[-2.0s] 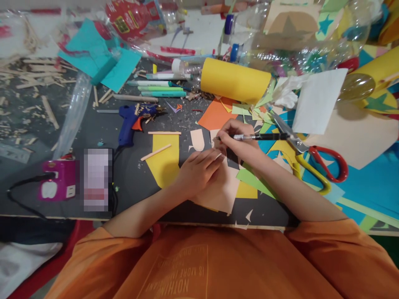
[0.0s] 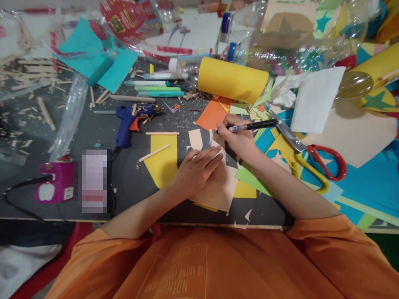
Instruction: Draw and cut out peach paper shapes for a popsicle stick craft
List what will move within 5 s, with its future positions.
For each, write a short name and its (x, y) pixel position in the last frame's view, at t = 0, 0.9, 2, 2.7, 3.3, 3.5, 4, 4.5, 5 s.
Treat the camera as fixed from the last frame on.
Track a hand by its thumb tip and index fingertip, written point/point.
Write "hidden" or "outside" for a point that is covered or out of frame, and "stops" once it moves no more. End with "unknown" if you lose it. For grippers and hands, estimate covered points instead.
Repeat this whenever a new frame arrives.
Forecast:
black pen: (247, 127) (249, 127) (257, 134) (257, 133) (259, 133) (265, 128) (268, 129) (257, 129) (253, 131)
right hand: (215, 123)/(228, 134) (219, 121)/(230, 133) (225, 135)/(238, 145) (225, 134)/(238, 144) (226, 131)/(238, 142) (228, 127)/(238, 139) (228, 125)/(238, 137) (222, 126)/(233, 135) (221, 129)/(233, 138)

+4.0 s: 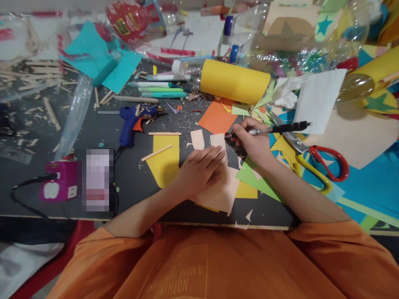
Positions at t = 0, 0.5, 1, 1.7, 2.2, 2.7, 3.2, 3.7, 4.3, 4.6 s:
black pen: (269, 130) (259, 130) (255, 131) (258, 127) (259, 128) (268, 127) (258, 128) (259, 127) (254, 129) (260, 128)
right hand: (229, 126)/(240, 138) (223, 127)/(235, 136) (223, 129)/(234, 138) (226, 130)/(239, 137) (226, 130)/(239, 138) (231, 128)/(240, 137) (226, 132)/(238, 139) (226, 132)/(239, 139) (226, 137)/(238, 142) (226, 133)/(236, 141)

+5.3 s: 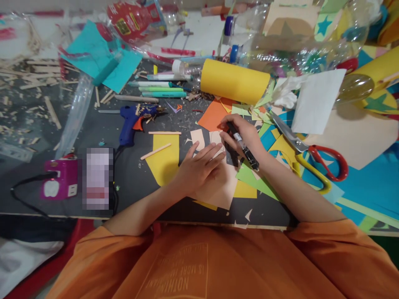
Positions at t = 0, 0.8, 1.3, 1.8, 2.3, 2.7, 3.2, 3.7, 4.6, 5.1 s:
black pen: (243, 145) (257, 140) (264, 140) (255, 147) (253, 146) stops
peach paper strip with drawn outlines: (218, 147) (223, 145) (220, 142) stops
left hand: (218, 166)/(225, 154) (218, 167)/(225, 156) (216, 165)/(223, 152) (216, 171)/(224, 156) (217, 171)/(227, 162) (218, 173)/(227, 163) (218, 172)/(225, 164) (218, 172)/(224, 164) stops
right hand: (222, 133)/(221, 127) (232, 118)/(239, 114) (227, 130)/(233, 133) (222, 139)/(232, 149) (222, 142)/(230, 151) (221, 142)/(229, 151) (219, 144)/(228, 153) (220, 145)/(229, 153) stops

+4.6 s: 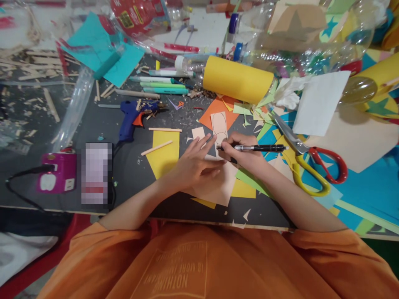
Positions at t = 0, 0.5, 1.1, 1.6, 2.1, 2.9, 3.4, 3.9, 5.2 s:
black pen: (251, 148) (251, 147) (252, 144) (251, 144) (252, 145) (253, 144) (253, 147) (252, 147) (259, 141)
right hand: (220, 145)/(229, 154) (221, 146)/(229, 155) (221, 148)/(231, 156) (221, 150)/(232, 158) (223, 151)/(234, 158) (222, 148)/(232, 156) (220, 144)/(228, 151) (220, 149)/(230, 156) (227, 137)/(237, 146)

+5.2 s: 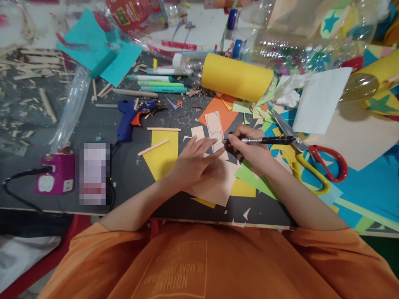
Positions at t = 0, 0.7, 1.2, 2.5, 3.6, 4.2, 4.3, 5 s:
left hand: (217, 170)/(225, 150) (217, 169)/(225, 151) (216, 168)/(224, 151) (216, 164)/(224, 152) stops
right hand: (227, 137)/(236, 146) (229, 137)/(240, 146) (230, 136)/(239, 146) (230, 140)/(240, 149) (231, 140)/(242, 150) (231, 143)/(240, 153) (230, 144)/(240, 153) (230, 141)/(242, 151)

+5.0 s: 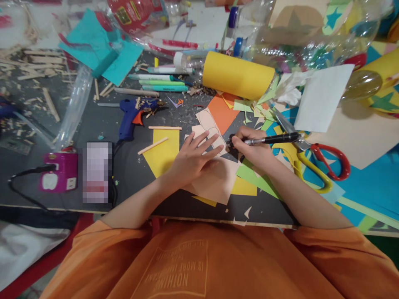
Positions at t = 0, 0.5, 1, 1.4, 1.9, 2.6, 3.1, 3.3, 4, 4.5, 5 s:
black pen: (263, 141) (262, 141) (270, 142) (257, 155) (246, 157) (238, 157) (235, 155) (239, 152) (238, 164) (226, 147) (226, 147)
peach paper strip with drawn outlines: (213, 135) (212, 134) (212, 135) (210, 134) (215, 133) (210, 133) (209, 136) (211, 140) (199, 143) (168, 129) (171, 130)
left hand: (215, 161)/(223, 148) (214, 161)/(223, 148) (214, 161)/(223, 148) (213, 157)/(220, 146) (215, 160)/(222, 148) (221, 165)/(224, 144) (219, 162)/(217, 140) (217, 162)/(215, 154) (212, 146)/(205, 162) (181, 125)/(187, 142) (185, 128)/(191, 145)
right hand: (231, 139)/(243, 149) (231, 144)/(243, 153) (233, 134)/(235, 144) (228, 136)/(222, 138) (225, 143)/(223, 134) (221, 145)/(226, 139) (218, 149)/(226, 141) (222, 143)/(231, 134) (217, 155)/(219, 141) (233, 140)/(219, 133) (234, 138)/(223, 135)

